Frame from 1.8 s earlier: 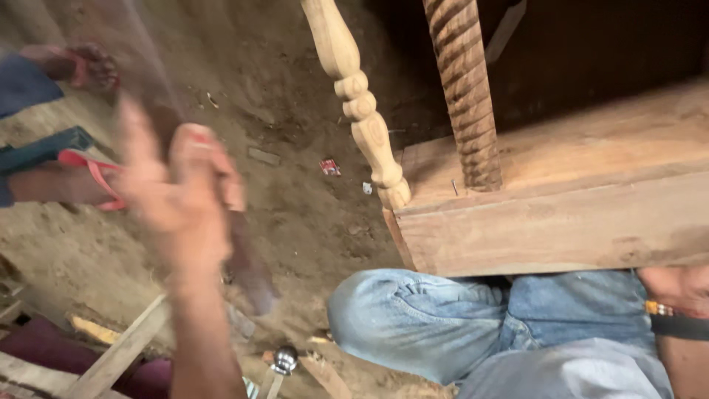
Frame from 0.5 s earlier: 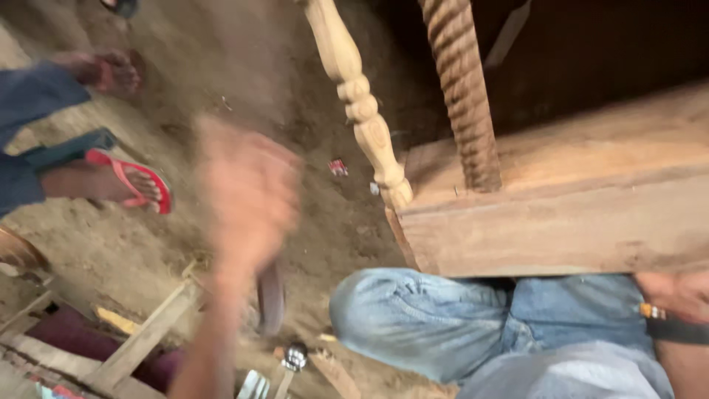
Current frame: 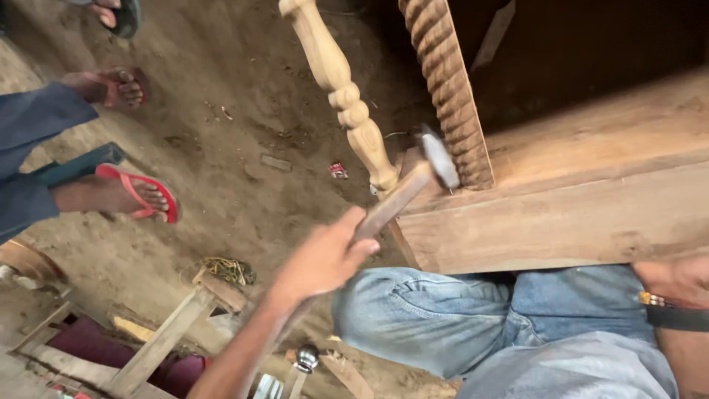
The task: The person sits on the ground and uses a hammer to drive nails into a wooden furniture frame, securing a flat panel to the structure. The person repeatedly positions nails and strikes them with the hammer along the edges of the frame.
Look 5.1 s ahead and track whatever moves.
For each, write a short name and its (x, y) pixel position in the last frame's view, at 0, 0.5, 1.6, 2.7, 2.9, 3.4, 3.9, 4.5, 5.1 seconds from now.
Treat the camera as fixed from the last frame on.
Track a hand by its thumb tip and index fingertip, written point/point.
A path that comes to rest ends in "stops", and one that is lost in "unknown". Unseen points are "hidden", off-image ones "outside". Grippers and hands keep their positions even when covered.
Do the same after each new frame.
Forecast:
hammer with wooden handle: (363, 231) (332, 227) (109, 150) (323, 248) (193, 158) (239, 150) (350, 238) (287, 184) (443, 228)
left hand: (345, 218)/(337, 205) (346, 228)/(338, 214) (245, 201)/(223, 168) (324, 263)/(325, 240) (257, 191)/(233, 171) (286, 190)/(268, 169) (343, 239)/(337, 215) (311, 209)/(291, 180) (476, 234)/(457, 221)
right hand: outside/(676, 175) outside/(669, 177) (700, 211)/(663, 188) (685, 212)/(654, 196) (677, 210)/(649, 197) (670, 211)/(644, 202) (673, 205)/(650, 199) (687, 212)/(667, 208) outside

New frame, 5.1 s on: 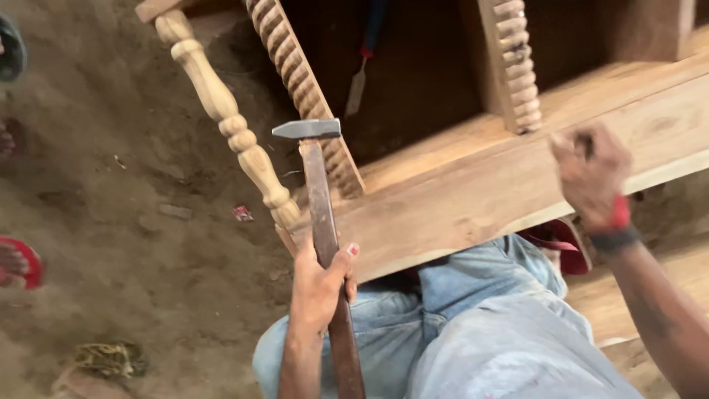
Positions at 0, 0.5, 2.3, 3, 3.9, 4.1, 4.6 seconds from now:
hammer with wooden handle: (327, 244) (356, 293) (486, 321) (448, 283) (448, 292) (432, 284) (397, 197)
left hand: (353, 244)/(339, 237) (385, 291)/(364, 273) outside (459, 262)/(422, 250) (463, 281)/(438, 259) (449, 285)/(419, 256) (412, 195)/(395, 164)
right hand: (545, 149)/(562, 146) (496, 134)/(521, 105) (487, 110)/(510, 96) (547, 51)/(537, 18) (478, 111)/(474, 101) (478, 121)/(475, 111) (481, 132)/(474, 106)

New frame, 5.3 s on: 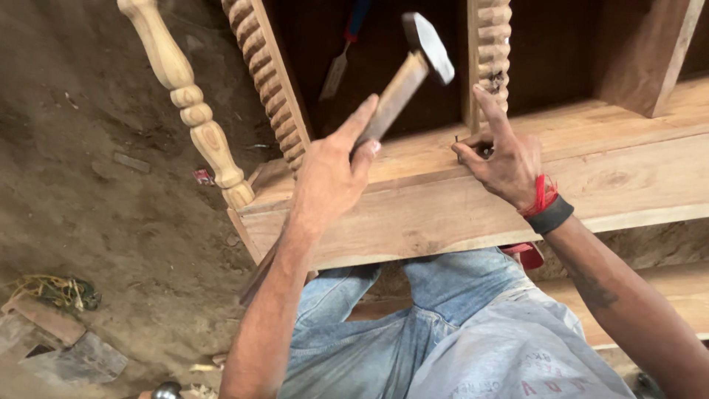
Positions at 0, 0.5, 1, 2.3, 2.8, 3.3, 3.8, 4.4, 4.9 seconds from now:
hammer with wooden handle: (354, 150) (354, 172) (352, 151) (354, 146) (333, 173) (312, 103) (260, 91) (335, 166) (286, 85)
left hand: (378, 150)/(378, 102) (375, 165)/(373, 120) (373, 152)/(367, 104) (372, 142)/(375, 89) (359, 162)/(368, 114) (340, 123)/(340, 69) (303, 110)/(289, 58) (359, 163)/(371, 116) (316, 121)/(303, 72)
right hand: (453, 147)/(480, 79) (454, 147)/(477, 84) (453, 148)/(471, 87) (500, 125)/(513, 99) (512, 125)/(521, 145) (511, 130)/(522, 150) (511, 136)/(522, 154) (510, 133)/(519, 149) (507, 129)/(517, 146)

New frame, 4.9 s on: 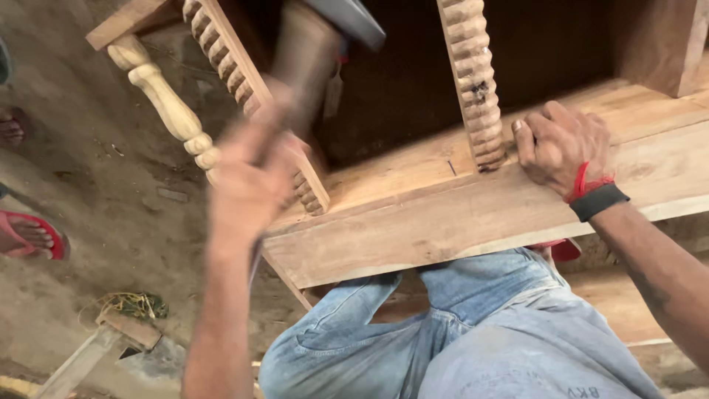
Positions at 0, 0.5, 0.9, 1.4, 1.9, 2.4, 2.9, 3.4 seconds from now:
hammer with wooden handle: (277, 122) (218, 122) (209, 116) (196, 109) (324, 158) (363, 213) (342, 198) (310, 201)
left hand: (309, 151)/(292, 106) (260, 133)/(228, 93) (272, 136)/(248, 95) (247, 124)/(209, 91) (349, 175)/(339, 129) (359, 190)/(359, 156) (341, 184)/(341, 151) (323, 194)/(323, 162)

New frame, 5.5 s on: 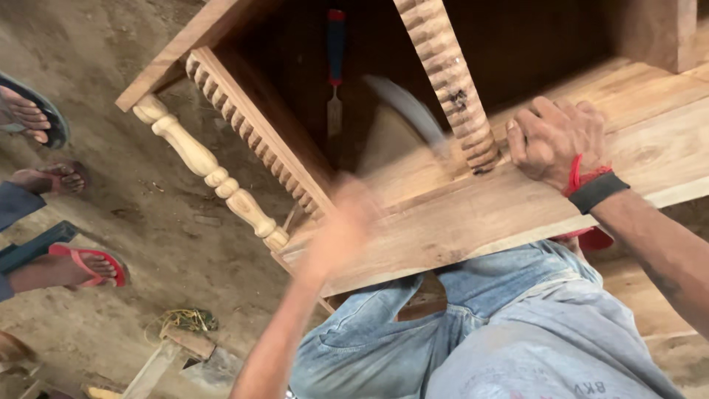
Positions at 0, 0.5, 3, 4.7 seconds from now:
hammer with wooden handle: (349, 211) (383, 220) hidden (350, 241)
left hand: (355, 199)/(347, 184) (384, 209)/(372, 200) unknown
right hand: (515, 123)/(527, 132) (518, 125)/(529, 134) (480, 105)/(482, 102) outside

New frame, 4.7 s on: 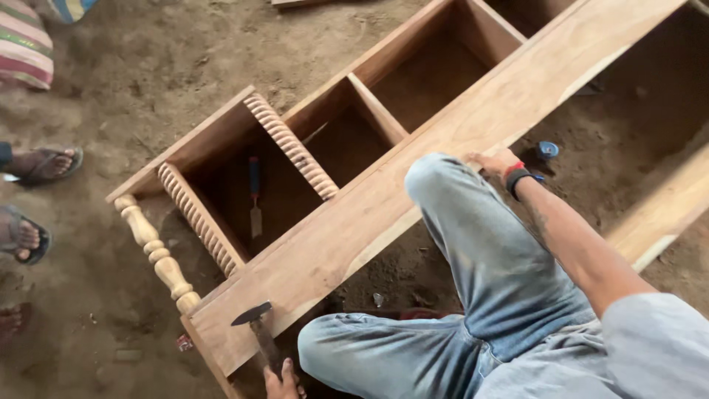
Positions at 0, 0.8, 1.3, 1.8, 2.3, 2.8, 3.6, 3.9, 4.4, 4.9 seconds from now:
hammer with wooden handle: (269, 352) hidden hidden hidden (312, 377) (326, 381) (337, 338) (333, 244) (341, 203) (341, 189)
right hand: (456, 148)/(477, 159) (523, 110)/(531, 116) (517, 94)/(538, 72) (511, 97)/(525, 76) (494, 94)/(509, 73) (430, 145)/(433, 128) (435, 130)/(427, 121) (421, 111)/(414, 123) (396, 137)/(397, 145) (397, 151)/(400, 157)

